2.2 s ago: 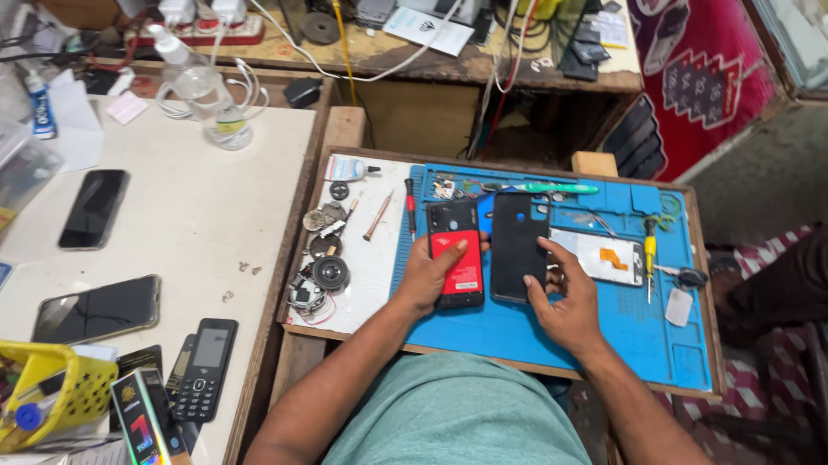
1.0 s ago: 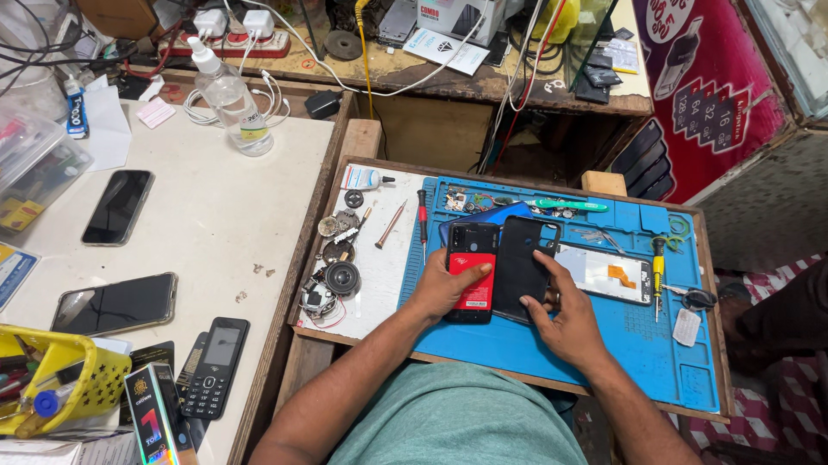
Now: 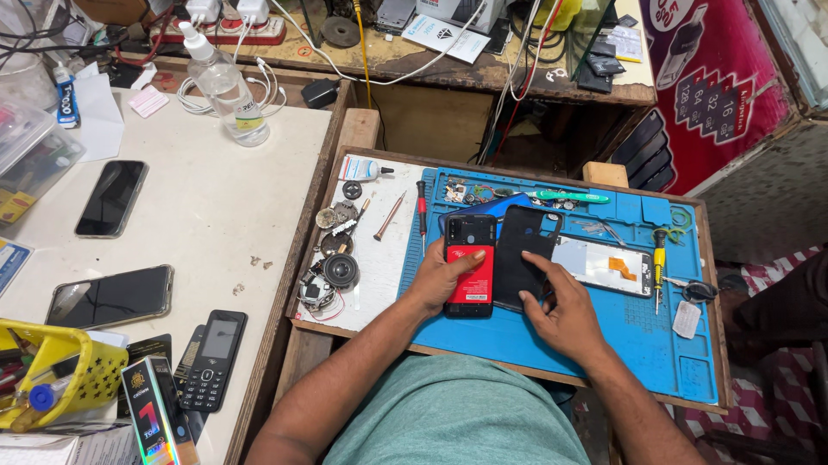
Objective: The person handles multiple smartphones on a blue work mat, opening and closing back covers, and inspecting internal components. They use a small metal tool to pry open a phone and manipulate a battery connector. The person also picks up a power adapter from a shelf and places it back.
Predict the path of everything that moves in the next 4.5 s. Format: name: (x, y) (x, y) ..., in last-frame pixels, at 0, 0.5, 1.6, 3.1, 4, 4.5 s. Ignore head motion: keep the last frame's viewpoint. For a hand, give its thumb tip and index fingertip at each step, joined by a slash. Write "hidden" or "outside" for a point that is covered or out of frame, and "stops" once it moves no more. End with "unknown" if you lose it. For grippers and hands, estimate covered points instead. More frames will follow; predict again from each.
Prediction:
black smartphone body: (470, 265) (473, 256) (469, 248) (478, 249) (498, 249) (493, 245)
purple phone back cover, black inside: (525, 257) (533, 249) (532, 249) (548, 227) stops
red phone battery: (470, 274) (473, 266) (469, 257) (479, 259) (501, 258) (502, 252)
left hand: (482, 253)/(479, 244) (485, 243)/(489, 231) (475, 229)/(476, 226) (464, 214)/(498, 223) (502, 227)/(504, 206) (488, 218)/(492, 202)
right hand: (522, 297)/(524, 254) (545, 288)/(534, 245) (541, 276)/(557, 247) (500, 288)/(505, 279) (512, 295)/(523, 295) (522, 284)/(531, 289)

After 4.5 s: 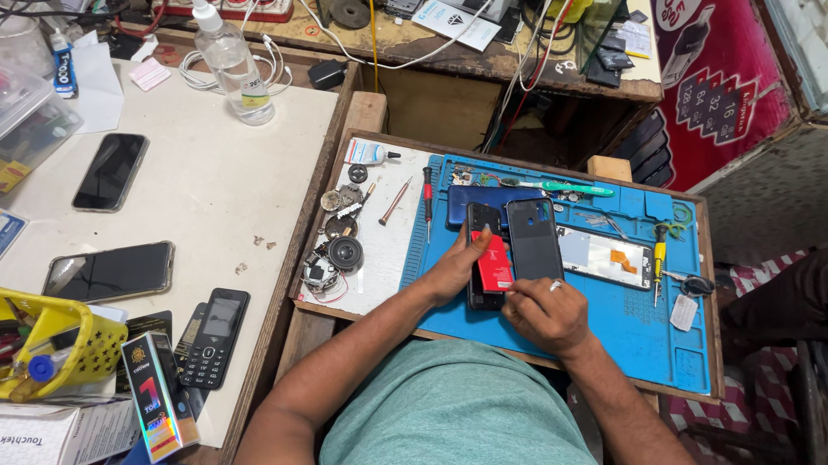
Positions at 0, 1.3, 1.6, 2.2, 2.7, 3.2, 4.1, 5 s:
black smartphone body: (485, 254) (482, 239) (480, 239) (484, 247) (486, 246) (489, 248) (498, 251) (501, 255)
red phone battery: (493, 262) (488, 280) (488, 281) (537, 256) (584, 244) (561, 250) (500, 263) (503, 265)
left hand: (482, 231)/(486, 214) (441, 214)/(506, 224) (445, 218)/(505, 225) (456, 225)/(510, 231) (459, 223)/(511, 228) (462, 223)/(512, 229) (459, 227)/(527, 237) (461, 229)/(530, 238)
right hand: (510, 292)/(518, 298) (503, 305)/(504, 283) (500, 309)/(503, 285) (541, 268)/(544, 254) (590, 254)/(585, 231) (571, 262)/(582, 245) (504, 294)/(496, 271) (503, 295)/(498, 277)

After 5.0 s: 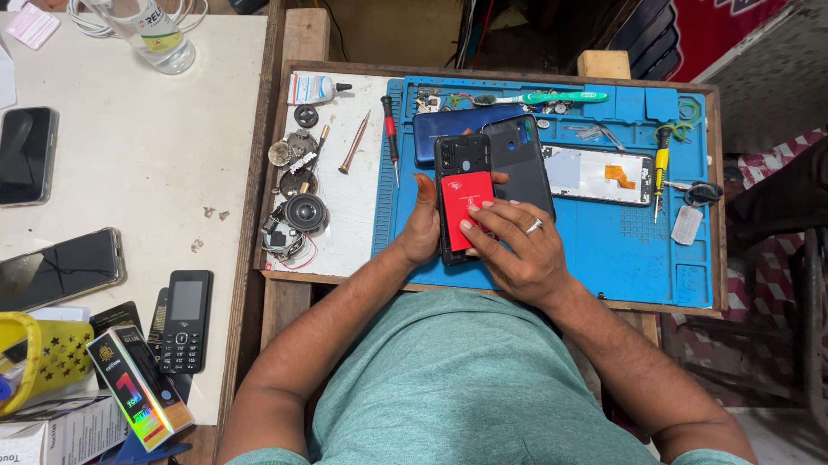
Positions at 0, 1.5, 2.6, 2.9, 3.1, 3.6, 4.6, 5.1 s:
black smartphone body: (466, 198) (485, 217) (462, 190) (464, 190) (463, 191) (456, 198) (438, 186) (438, 179)
purple phone back cover, black inside: (519, 165) (519, 165) (519, 165) (519, 165) (519, 165) (519, 165) (513, 178) (474, 192)
red phone battery: (468, 209) (486, 227) (465, 200) (468, 200) (468, 201) (459, 205) (446, 195) (450, 208)
left hand: (416, 175)/(498, 172) (495, 226)/(517, 209) (476, 190)/(486, 165) (479, 195)/(489, 172) (486, 206)/(493, 168) (470, 206)/(480, 163) (462, 190)/(455, 152) (484, 205)/(484, 175)
right hand: (471, 242)/(463, 224) (489, 239)/(521, 181) (492, 231)/(510, 171) (490, 231)/(504, 176) (498, 223)/(509, 175) (498, 225)/(510, 179) (548, 203)/(560, 176) (527, 220)/(534, 204)

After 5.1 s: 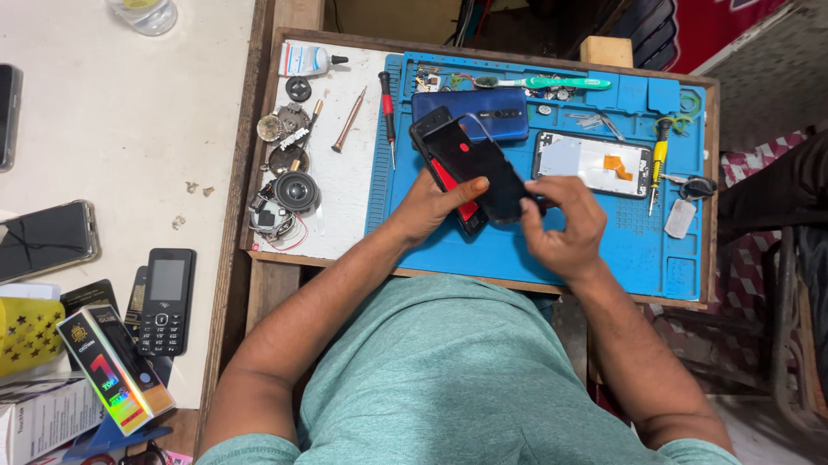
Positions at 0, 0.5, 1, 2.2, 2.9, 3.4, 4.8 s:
black smartphone body: (440, 158) (454, 177) (467, 179) (473, 188) (459, 191) (456, 173) (495, 184)
purple phone back cover, black inside: (481, 168) (484, 190) (491, 186) (478, 189) (459, 192) (456, 174) (497, 186)
red phone battery: (450, 187) (461, 193) (473, 196) hidden hidden hidden hidden
left hand: (485, 185)/(485, 156) (481, 200)/(487, 181) (499, 232)/(438, 117) (503, 233)/(437, 118) (479, 177)/(433, 110) (457, 158)/(467, 126) (451, 149)/(458, 145)
right hand: (527, 200)/(535, 184) (478, 237)/(487, 179) (489, 230)/(499, 167) (484, 252)/(484, 185) (468, 253)/(477, 186) (504, 205)/(503, 204) (540, 190)/(540, 183)

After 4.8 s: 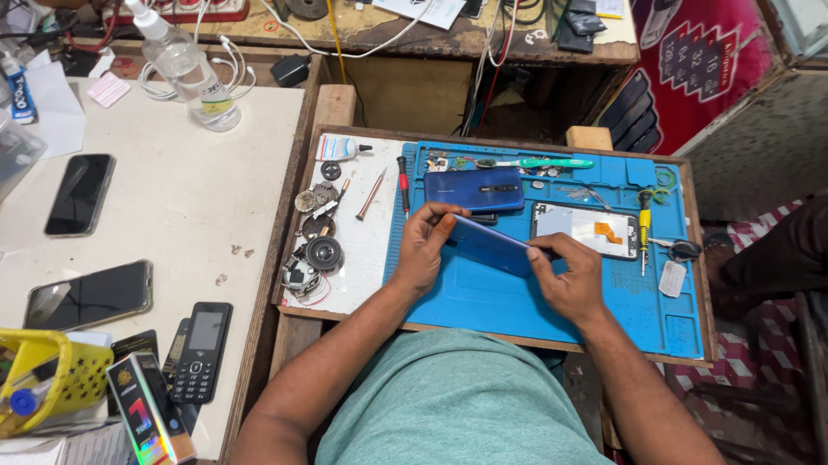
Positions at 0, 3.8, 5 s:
black smartphone body: (492, 245) (466, 187) (468, 222)
purple phone back cover, black inside: (492, 245) (466, 187) (468, 222)
left hand: (453, 216)/(459, 213) (442, 183)/(445, 167) (425, 205)/(430, 191)

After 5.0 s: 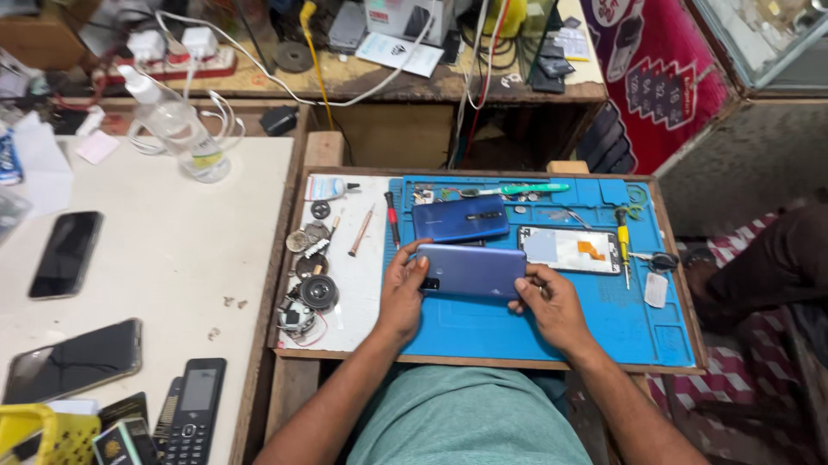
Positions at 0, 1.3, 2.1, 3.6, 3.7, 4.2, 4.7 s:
black smartphone body: (471, 271) (512, 276) (497, 272) (482, 292) (483, 292) (486, 294) (484, 279)
purple phone back cover, black inside: (471, 271) (512, 276) (498, 273) (482, 293) (483, 293) (486, 294) (484, 279)
left hand: (426, 259)/(430, 243) (477, 302)/(472, 264) (460, 278)/(459, 266) (454, 295)/(455, 284) (453, 296)/(454, 285) (457, 298)/(458, 284) (465, 305)/(438, 238)
right hand: (519, 284)/(513, 278) (562, 270)/(547, 270) (556, 266)/(518, 268) (501, 300)/(504, 292) (501, 299)/(504, 296) (507, 303)/(509, 286) (521, 305)/(494, 288)

